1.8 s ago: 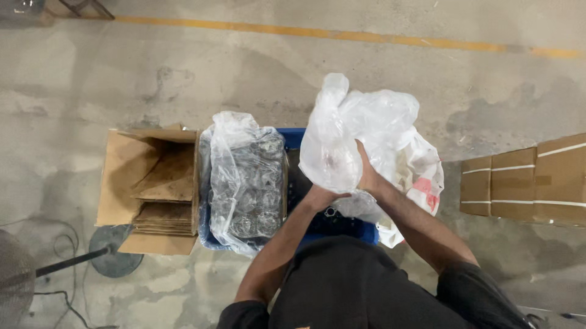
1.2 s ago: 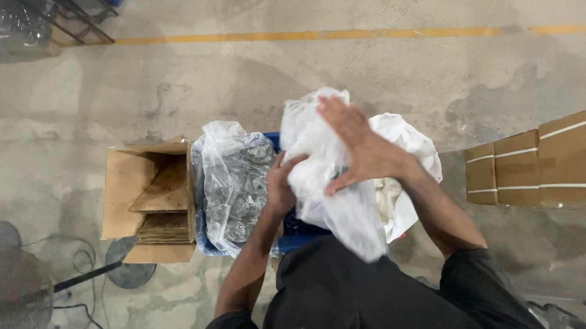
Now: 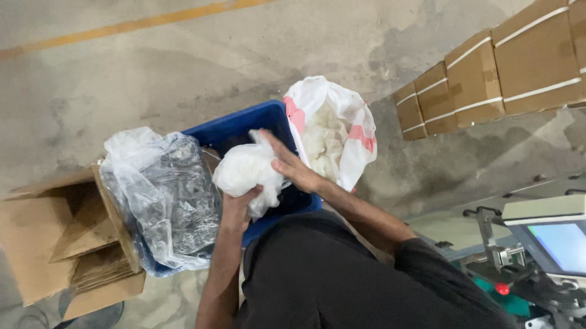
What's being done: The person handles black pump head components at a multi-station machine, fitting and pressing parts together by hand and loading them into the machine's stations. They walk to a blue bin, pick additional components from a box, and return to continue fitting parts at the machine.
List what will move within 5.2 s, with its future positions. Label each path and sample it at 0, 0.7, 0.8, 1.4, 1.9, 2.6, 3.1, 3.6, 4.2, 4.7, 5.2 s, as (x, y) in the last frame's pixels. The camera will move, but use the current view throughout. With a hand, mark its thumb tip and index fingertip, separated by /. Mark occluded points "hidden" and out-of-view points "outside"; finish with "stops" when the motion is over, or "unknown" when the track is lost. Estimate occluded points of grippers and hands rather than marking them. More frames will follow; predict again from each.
black ring-shaped component: hidden hidden hidden hidden hidden (271, 167) (264, 157) (240, 140) (253, 154) (322, 228) outside
black ring-shaped component: hidden hidden hidden hidden (268, 190) (255, 184) (249, 186) (253, 170) (270, 194) (259, 209) (345, 249)
left hand: (260, 188)/(248, 166) (264, 195)/(249, 188) (269, 193)/(255, 184) (280, 186)/(276, 174) (275, 183)/(264, 176) (259, 174)/(253, 158) (246, 177)/(239, 165) (255, 154)/(243, 147) (266, 188)/(270, 182) (255, 200)/(264, 200) (360, 241)/(359, 247)
right hand: (274, 165)/(265, 136) (313, 170)/(304, 145) (309, 181)/(297, 159) (279, 157)/(275, 143) (327, 141)/(328, 133) (268, 175)/(269, 173) (255, 173)/(259, 156) (227, 133)/(241, 127) (240, 147)/(241, 150) (330, 222)/(319, 216) outside

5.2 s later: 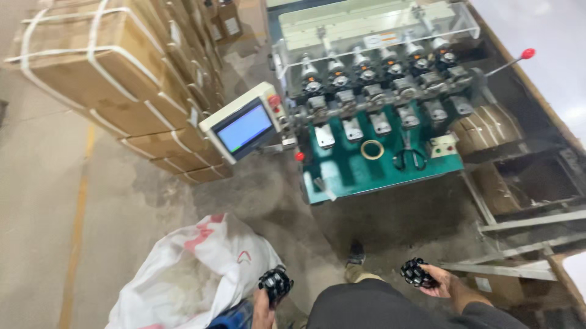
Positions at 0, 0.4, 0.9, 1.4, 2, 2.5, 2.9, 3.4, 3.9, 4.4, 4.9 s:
black ring-shaped component: (417, 272) (421, 196) (393, 154) (412, 147) (464, 114) stops
black ring-shaped component: hidden hidden hidden hidden (400, 156) (400, 156) (410, 154) (423, 153) (429, 133) (435, 124) (436, 123)
black ring-shaped component: (276, 283) (335, 213) (363, 167) stops
left hand: (266, 269)/(274, 269) (339, 200)/(338, 203) (371, 159)/(359, 148) (395, 149)/(405, 150) (437, 115)/(459, 113) (438, 117)/(457, 117) (413, 167)/(404, 150) (433, 165)/(405, 153) (401, 133)/(416, 134) (412, 127)/(434, 126) (398, 163)/(399, 150)
right hand: (409, 257)/(408, 267) (414, 189)/(410, 195) (389, 160)/(395, 160) (415, 159)/(407, 161) (455, 131)/(451, 131) (456, 133)/(452, 134) (454, 141)/(447, 141) (426, 162)/(412, 151) (428, 142)/(426, 143) (435, 145)/(428, 147) (416, 160)/(412, 164)

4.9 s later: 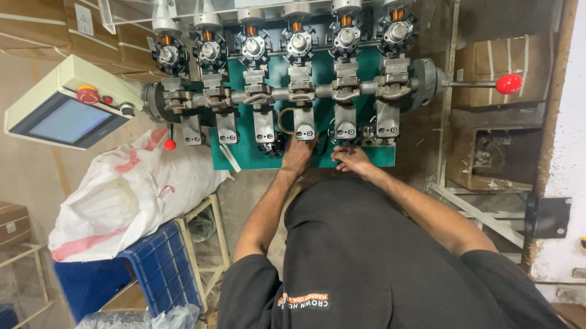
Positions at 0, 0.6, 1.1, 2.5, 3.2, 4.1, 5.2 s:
black ring-shaped component: (302, 146) (302, 135) stops
black ring-shaped component: (272, 146) (272, 146) (272, 146) (269, 137) (265, 135) stops
black ring-shaped component: hidden hidden hidden hidden (243, 146) (228, 140) (228, 137)
left hand: (311, 148)/(319, 131) (287, 116)/(313, 115) (310, 138)/(306, 125) (259, 119)/(282, 120) (266, 141)/(255, 124) (219, 120)/(236, 118) (291, 151)/(285, 130)
right hand: (329, 153)/(330, 151) (302, 140)/(299, 142) (312, 157)/(308, 152) (275, 146)/(273, 143) (307, 165)/(305, 164) (237, 140)/(236, 139) (295, 155)/(292, 158)

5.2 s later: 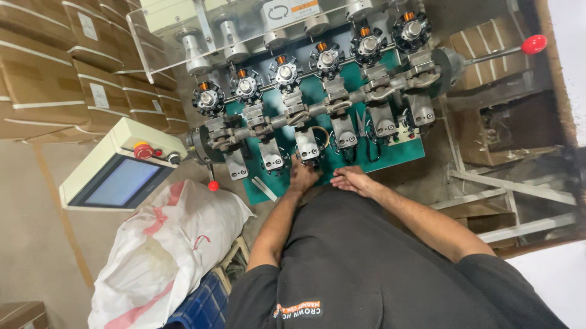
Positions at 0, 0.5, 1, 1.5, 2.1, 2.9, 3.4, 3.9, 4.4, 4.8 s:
black ring-shaped component: (307, 165) (262, 179) (240, 173) (206, 96) stops
roll of masking tape: (318, 138) (318, 138) (318, 138) (318, 138) (318, 138) (318, 138) (318, 138) (319, 136) (267, 186) (272, 188)
long lever with red knob: (534, 44) (522, 43) (510, 42) (499, 41) (523, 56) (534, 44) stops
left hand: (326, 165)/(316, 146) (239, 166)/(246, 158) (229, 157)/(253, 152) (197, 167)/(212, 161) (202, 164)/(208, 164) (196, 170)/(201, 164) (192, 169)/(200, 161) (189, 172)/(203, 161) (245, 166)/(265, 167) (259, 190)/(259, 179)
right hand: (332, 167)/(329, 172) (261, 182)/(259, 183) (247, 180)/(243, 181) (469, 46)/(491, 25) (481, 68)/(507, 54) (432, 66)/(438, 47) (396, 136)/(411, 127) (330, 140)/(325, 134) (266, 180)/(263, 186) (275, 177)/(261, 177)

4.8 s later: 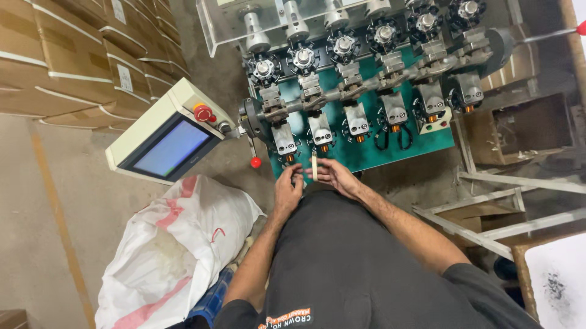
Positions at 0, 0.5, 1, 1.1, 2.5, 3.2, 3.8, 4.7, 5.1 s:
roll of masking tape: (315, 168) (322, 170) (346, 190) (347, 189) (350, 182) (341, 192) (349, 195) (342, 196) (335, 196)
left hand: (301, 171)/(301, 161) (310, 163)/(315, 152) (347, 172)/(346, 174) (350, 172)/(348, 173) (352, 174)/(347, 175) (332, 148)/(324, 143) (340, 167)/(338, 164) (335, 176)/(328, 175) (325, 152)/(314, 145)
right hand: (320, 156)/(303, 159) (328, 183)/(319, 175) (344, 172)/(342, 170) (343, 171)/(344, 170) (347, 168)/(344, 162) (340, 167)/(340, 169) (338, 172)/(339, 171) (330, 177)/(331, 173) (330, 171)/(327, 173)

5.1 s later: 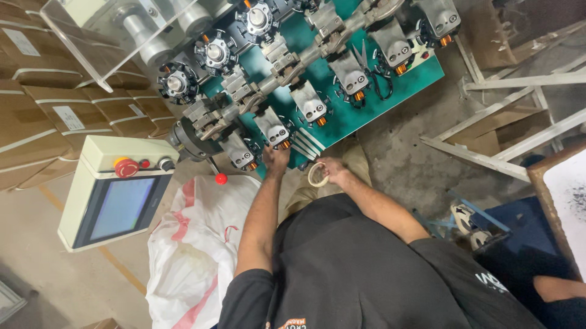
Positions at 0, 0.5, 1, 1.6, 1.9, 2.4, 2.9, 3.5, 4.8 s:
roll of masking tape: (319, 175) (320, 176) (306, 180) (316, 178) (314, 180) (315, 180) (308, 184) (305, 177) (338, 111)
left hand: (294, 130)/(280, 125) (312, 156)/(306, 158) (288, 136)/(260, 125) (315, 165)/(308, 165) (294, 155)/(285, 155) (289, 149)/(277, 148) (279, 144)/(274, 145) (305, 167)/(299, 170) (275, 148)/(271, 146)
right hand: (305, 150)/(303, 153) (302, 162)/(301, 157) (289, 157)/(291, 159) (304, 164)/(294, 162) (288, 164)/(289, 164) (295, 161)/(292, 162) (288, 164)/(290, 169) (297, 168)/(290, 165) (328, 134)/(330, 131)

